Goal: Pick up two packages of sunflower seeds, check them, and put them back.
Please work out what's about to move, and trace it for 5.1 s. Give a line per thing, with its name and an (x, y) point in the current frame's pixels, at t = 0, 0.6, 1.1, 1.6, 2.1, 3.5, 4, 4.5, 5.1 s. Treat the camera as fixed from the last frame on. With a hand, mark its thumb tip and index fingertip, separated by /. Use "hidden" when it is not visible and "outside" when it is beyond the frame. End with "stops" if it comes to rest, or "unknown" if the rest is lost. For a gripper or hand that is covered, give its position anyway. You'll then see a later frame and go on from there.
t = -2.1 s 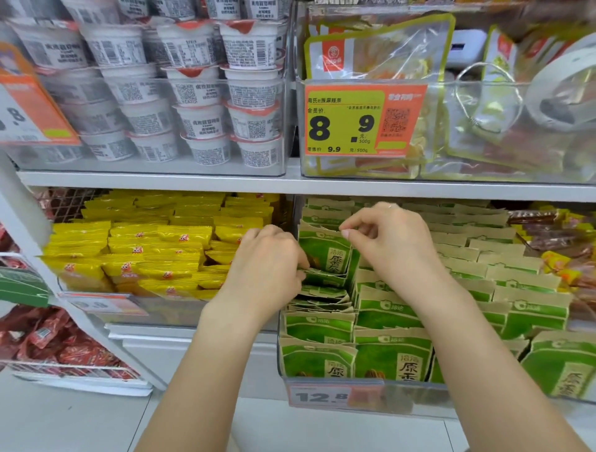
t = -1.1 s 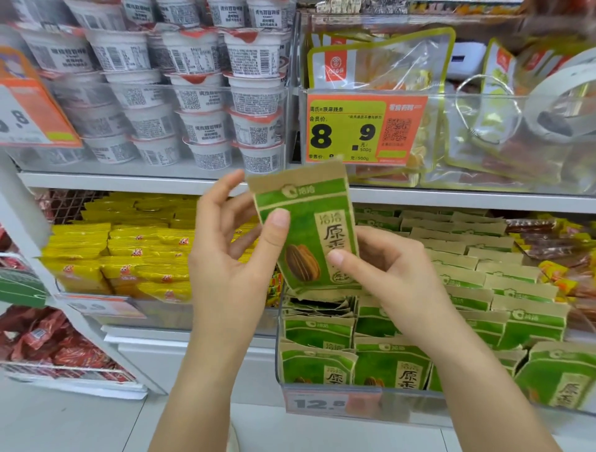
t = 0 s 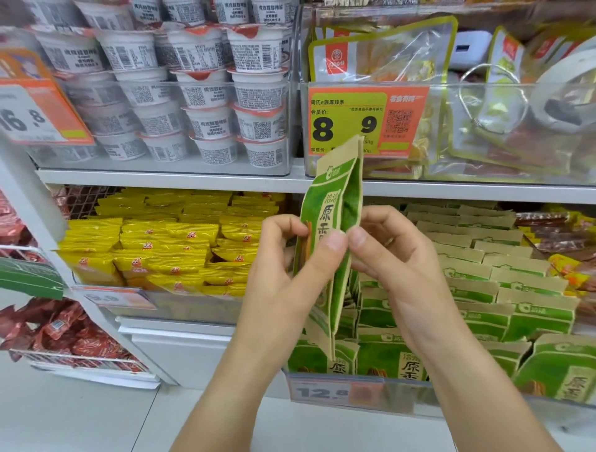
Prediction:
green sunflower seed packet: (329, 242) (321, 264) (253, 214) (254, 217) (266, 207) (302, 253) (293, 258) (299, 264) (232, 222)
left hand: (339, 244)/(317, 235) (313, 250)/(312, 253) (245, 214)/(259, 217) (243, 214)/(261, 212) (260, 223)/(277, 204) (294, 218)/(276, 185) (274, 208)/(295, 204) (301, 218)/(328, 218) (200, 180)/(243, 190)
right hand: (352, 236)/(343, 222) (350, 219)/(323, 236) (269, 306)/(293, 285) (278, 287)/(278, 299) (306, 276)/(317, 264) (320, 241)/(303, 222) (321, 237)/(301, 224) (320, 241)/(304, 235) (280, 293)/(304, 281)

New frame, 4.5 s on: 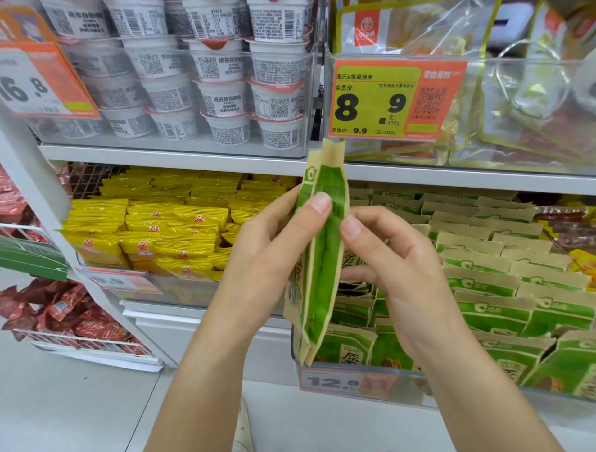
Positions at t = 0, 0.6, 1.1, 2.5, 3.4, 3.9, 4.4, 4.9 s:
green sunflower seed packet: (319, 250) (250, 203) (273, 187) (292, 188) (361, 193) (339, 257) (341, 279) (330, 285)
green sunflower seed packet: hidden hidden hidden hidden (346, 258) (346, 258) (342, 252) (338, 230)
left hand: (325, 201)/(351, 202) (218, 157)/(259, 170) (299, 193)/(301, 185) (314, 194)/(308, 181) (344, 218)/(346, 187) (318, 231)/(320, 231) (327, 258)/(333, 258) (300, 190)/(302, 191)
right hand: (343, 226)/(324, 220) (302, 280)/(324, 269) (317, 245)/(326, 258) (331, 239)/(333, 257) (364, 207)/(366, 173) (360, 218)/(358, 220) (353, 235)/(351, 233) (373, 226)/(370, 228)

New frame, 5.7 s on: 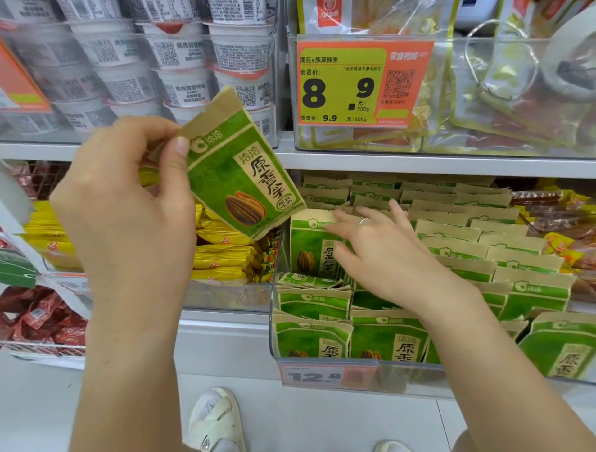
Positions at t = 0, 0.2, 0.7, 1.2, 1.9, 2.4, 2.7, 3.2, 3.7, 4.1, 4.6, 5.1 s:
green sunflower seed packet: (237, 170) (242, 179) (243, 180) (239, 177) (312, 166) (379, 149) (393, 137) (380, 144) (375, 139) (371, 141) (375, 142) (390, 148)
left hand: (169, 133)/(162, 118) (177, 144)/(180, 138) (179, 147)/(185, 145) (174, 145)/(181, 141) (234, 136)/(238, 117) (323, 239)/(324, 215) (326, 252)/(311, 275) (321, 251)/(321, 255) (316, 234)/(324, 212) (320, 260)/(288, 299) (326, 289)/(330, 213) (331, 263)/(334, 213)
right hand: (333, 234)/(319, 218) (328, 228)/(323, 213) (319, 232)/(314, 222) (319, 228)/(306, 206) (325, 214)/(331, 177) (375, 199)/(394, 173) (385, 192)/(405, 163) (377, 198)/(395, 171) (372, 198)/(386, 176) (370, 200)/(384, 179) (372, 199)/(387, 179) (383, 201)/(402, 182)

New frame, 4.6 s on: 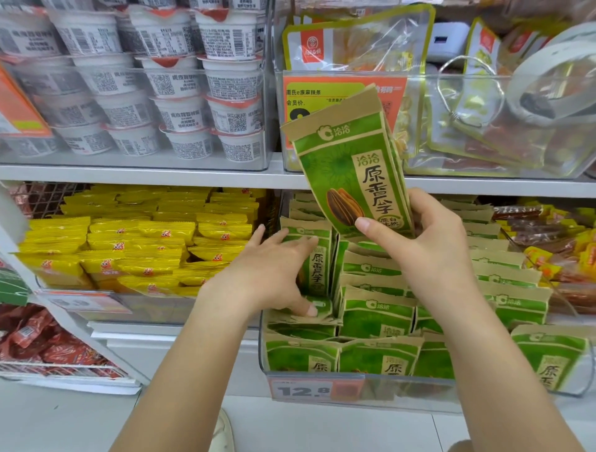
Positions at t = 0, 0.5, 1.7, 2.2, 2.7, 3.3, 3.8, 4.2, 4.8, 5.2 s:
green sunflower seed packet: (354, 168) (363, 175) (308, 219) (319, 223) (337, 244) (256, 180) (263, 189) (271, 175) (319, 245) (307, 262)
left hand: (315, 304)/(320, 229) (320, 278)/(323, 230) (288, 241)/(292, 211) (341, 259)/(299, 225) (325, 259)/(316, 246) (274, 216)/(254, 211) (273, 208)/(259, 207) (267, 212)/(270, 192) (294, 237)/(303, 206) (323, 222)/(285, 210)
right hand: (356, 218)/(369, 200) (367, 220)/(383, 203) (337, 232)/(324, 207) (341, 209)/(330, 215) (371, 183)/(349, 192) (297, 279)/(293, 250) (305, 260)/(295, 254) (314, 251)/(326, 221) (359, 194)/(338, 206) (334, 218)/(321, 207)

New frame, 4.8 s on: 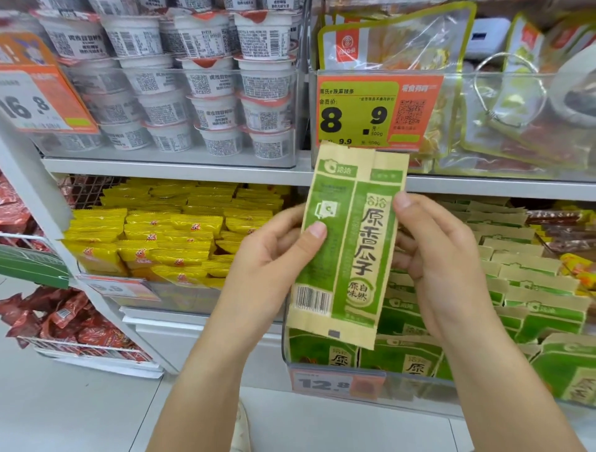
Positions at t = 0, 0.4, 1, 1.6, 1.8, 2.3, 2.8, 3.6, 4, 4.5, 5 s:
green sunflower seed packet: (347, 242) (336, 258) (327, 266) (320, 266) (322, 269) (316, 221) (285, 180) (286, 193) (306, 169) (333, 244) (336, 264)
left hand: (323, 233)/(331, 203) (355, 219)/(316, 206) (305, 208)/(306, 222) (322, 219)/(309, 222) (324, 219)/(310, 218) (329, 256)/(298, 173) (305, 212)/(287, 175) (281, 189)/(295, 185) (296, 199)/(292, 170) (319, 238)/(320, 222) (313, 267)/(313, 260)
right hand: (390, 193)/(368, 204) (364, 216)/(352, 204) (346, 225)/(331, 217) (340, 228)/(332, 236) (347, 229)/(338, 243) (351, 223)/(346, 225) (331, 255)/(319, 250) (328, 264)/(345, 228) (350, 236)/(355, 188) (343, 241)/(348, 213) (345, 232)/(348, 236)

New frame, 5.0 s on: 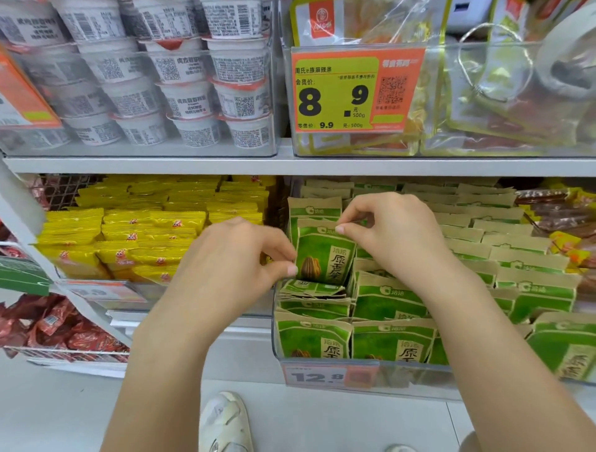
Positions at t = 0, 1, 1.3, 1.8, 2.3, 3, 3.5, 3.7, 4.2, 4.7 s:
green sunflower seed packet: (313, 211) (322, 253) (316, 247) (277, 217) (220, 205) (220, 209) (182, 206) (166, 193) (215, 193) (303, 181)
left hand: (301, 259)/(300, 251) (307, 223)/(307, 227) (294, 211)/(296, 223) (219, 164)/(229, 165) (131, 151)/(157, 155) (142, 161)/(159, 161) (66, 155)/(99, 156) (42, 154)/(72, 150) (114, 154)/(142, 164) (257, 179)/(246, 160)
right hand: (333, 221)/(336, 225) (336, 206)/(330, 211) (351, 197)/(333, 212) (336, 255)/(340, 291) (325, 259)/(327, 298) (329, 234)/(311, 225) (281, 248)/(305, 292) (286, 282)/(312, 316) (341, 207)/(329, 207) (342, 224)/(329, 212)

